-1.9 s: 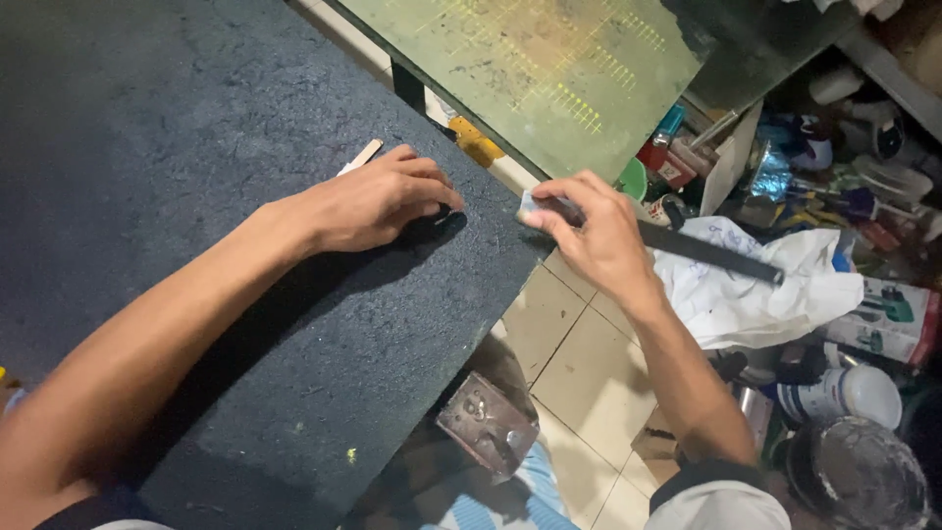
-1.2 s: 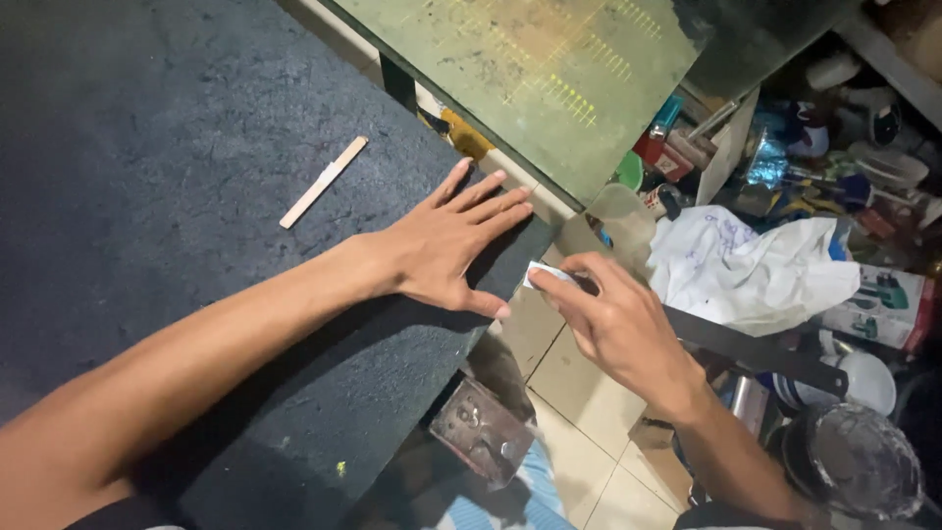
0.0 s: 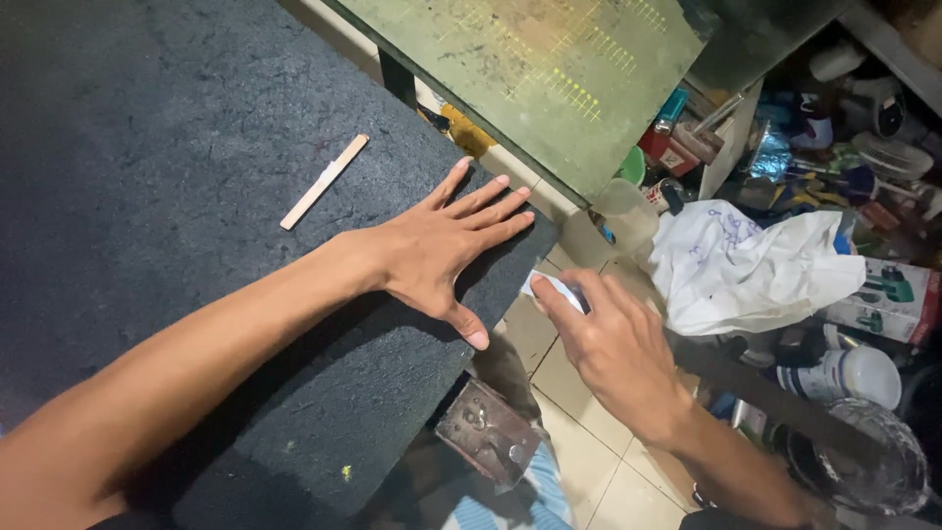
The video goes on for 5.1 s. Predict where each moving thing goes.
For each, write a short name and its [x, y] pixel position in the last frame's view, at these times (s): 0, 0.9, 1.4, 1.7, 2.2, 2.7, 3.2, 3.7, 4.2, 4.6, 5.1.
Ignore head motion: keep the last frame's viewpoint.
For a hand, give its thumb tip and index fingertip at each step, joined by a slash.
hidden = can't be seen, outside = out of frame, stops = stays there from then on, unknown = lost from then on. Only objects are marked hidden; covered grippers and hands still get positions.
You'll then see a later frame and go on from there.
steel ruler: [699, 362] [695, 364] [688, 361] [684, 366] [668, 360] [681, 365] [680, 361] [677, 362] [678, 363] [655, 340] [611, 309]
left hand: [482, 351]/[533, 212] [483, 350]/[533, 214] [482, 348]/[534, 214] [484, 351]/[533, 213] [486, 352]/[533, 213] [485, 351]/[535, 213] [483, 351]/[534, 214] [497, 333]/[540, 221] [507, 318]/[542, 246] [502, 317]/[536, 272] [523, 253]/[527, 229]
right hand: [554, 313]/[538, 282] [555, 296]/[537, 274] [538, 302]/[537, 281] [547, 306]/[538, 278] [546, 299]/[532, 273] [556, 306]/[545, 283] [570, 314]/[540, 282] [575, 318]/[536, 280] [578, 315]/[537, 281] [587, 294]/[577, 271] [561, 259]/[552, 235]

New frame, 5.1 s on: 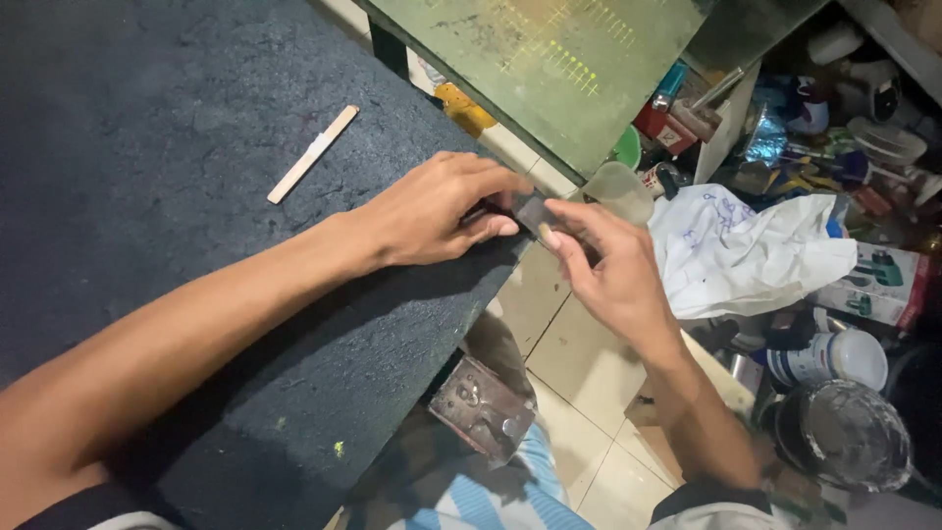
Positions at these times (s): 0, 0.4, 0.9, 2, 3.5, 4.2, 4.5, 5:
steel ruler: [606, 280] [595, 258] [591, 262] [574, 264] [575, 260] [568, 264] stops
left hand: [518, 224]/[522, 199] [523, 190]/[530, 185] [537, 203]/[529, 201] [541, 214]/[550, 213] [542, 205]/[548, 202] [541, 212]/[545, 210] stops
right hand: [556, 230]/[547, 204] [567, 235]/[564, 214] [556, 227]/[557, 209] [549, 232]/[551, 215] [547, 220]/[549, 201] [541, 225]/[542, 211] stops

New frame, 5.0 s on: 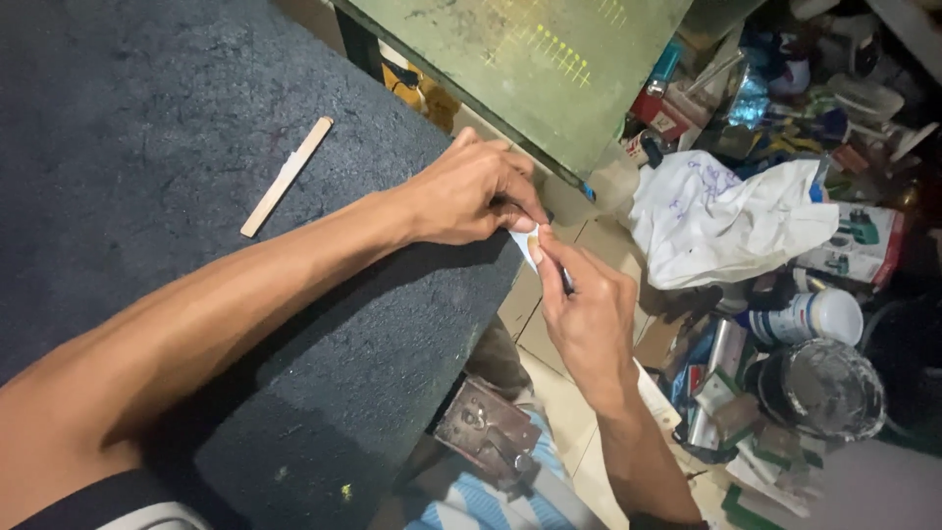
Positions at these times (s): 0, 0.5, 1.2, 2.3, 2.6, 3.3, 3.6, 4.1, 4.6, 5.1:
steel ruler: [565, 283] [570, 281] [574, 292] [580, 297] [577, 297] [578, 299] [574, 293] [574, 288] [576, 274] [564, 256]
left hand: [533, 229]/[536, 227] [534, 230]/[536, 228] [536, 237]/[540, 231] [536, 244]/[546, 237] [538, 244]/[543, 238] [538, 245]/[545, 238] [536, 239]/[541, 232] [534, 235]/[540, 228] [536, 213]/[544, 210] [540, 214]/[511, 192]
right hand: [536, 249]/[536, 236] [542, 247]/[541, 232] [545, 259]/[541, 244] [549, 261]/[545, 246] [545, 266]/[540, 251] [545, 264]/[540, 252] [545, 263]/[539, 248] [545, 250]/[542, 234] [547, 235]/[545, 214] [550, 252]/[559, 222]

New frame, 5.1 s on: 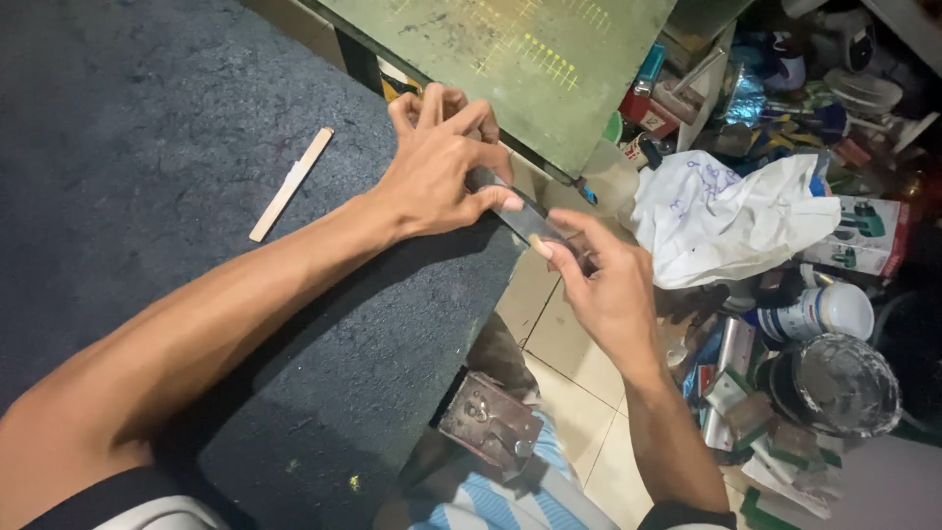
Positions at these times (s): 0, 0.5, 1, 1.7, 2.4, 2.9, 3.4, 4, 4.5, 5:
steel ruler: [556, 247] [553, 239] [557, 241] [557, 238] [557, 233] [557, 242] [554, 241] [557, 211] [552, 215] [549, 210]
left hand: [530, 207]/[504, 189] [521, 205]/[519, 198] [524, 203]/[525, 198] [522, 203]/[509, 202] [521, 203]/[510, 201] [522, 206]/[510, 204] [528, 204]/[512, 199] [479, 191]/[495, 197] [505, 299]/[507, 260] [503, 297]/[510, 248]
right hand: [542, 244]/[551, 216] [545, 229]/[541, 209] [541, 230]/[541, 221] [541, 230]/[538, 214] [540, 225]/[537, 211] [541, 231]/[537, 218] [543, 228]/[543, 210] [551, 210]/[552, 190] [548, 215]/[549, 194] [543, 216]/[548, 188]

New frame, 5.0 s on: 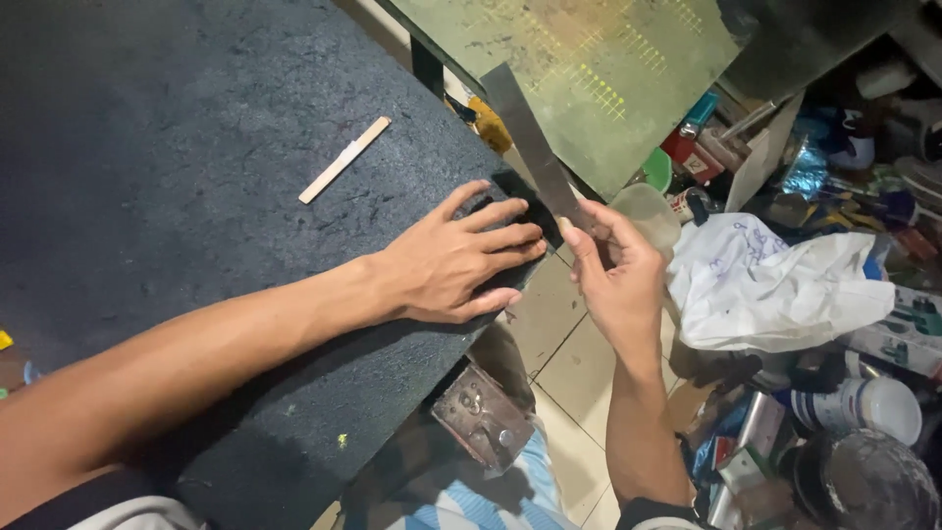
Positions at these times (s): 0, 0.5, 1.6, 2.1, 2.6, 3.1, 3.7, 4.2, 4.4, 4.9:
steel ruler: [575, 221] [596, 205] [529, 171] [537, 180] [529, 178] [524, 182] [540, 187] [545, 184] [546, 177] [407, 73]
left hand: [517, 294]/[532, 251] [496, 301]/[511, 248] [446, 238]/[439, 234] [413, 218]/[427, 206] [345, 197]/[352, 172] [404, 227]/[410, 228] [380, 215]/[380, 203] [341, 213]/[378, 190] [363, 214]/[375, 194] [353, 195]/[351, 175]
right hand: [569, 226]/[578, 201] [593, 211]/[600, 200] [522, 172]/[534, 168] [532, 183]/[545, 182] [523, 181]/[535, 179] [522, 187]/[529, 177] [536, 193]/[545, 179] [544, 193]/[552, 172] [545, 188]/[555, 169] [426, 90]/[437, 87]

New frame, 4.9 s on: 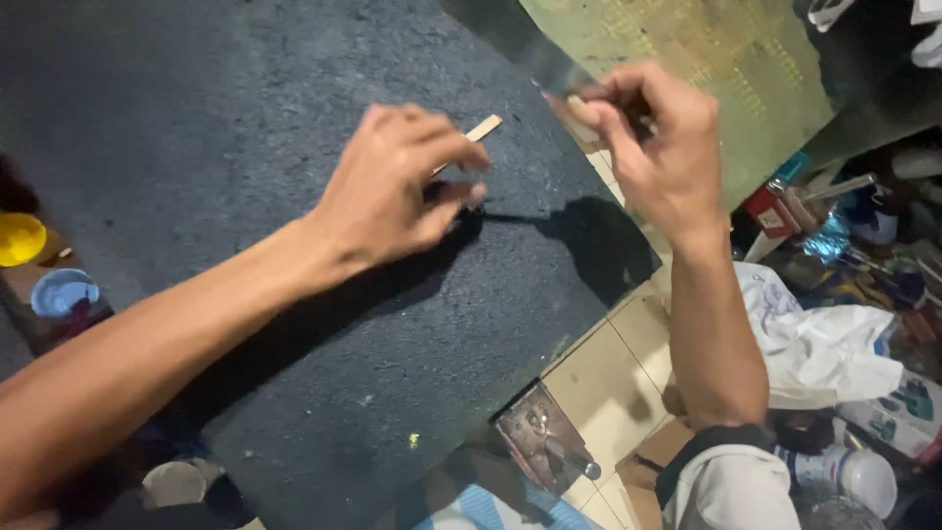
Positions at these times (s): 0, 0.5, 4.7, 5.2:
steel ruler: [567, 81] [424, 38] [350, 24] hidden
left hand: [477, 194]/[480, 172] [348, 23]/outside [250, 42]/[244, 66] unknown
right hand: [581, 102]/[593, 102] [426, 39]/[429, 34] unknown

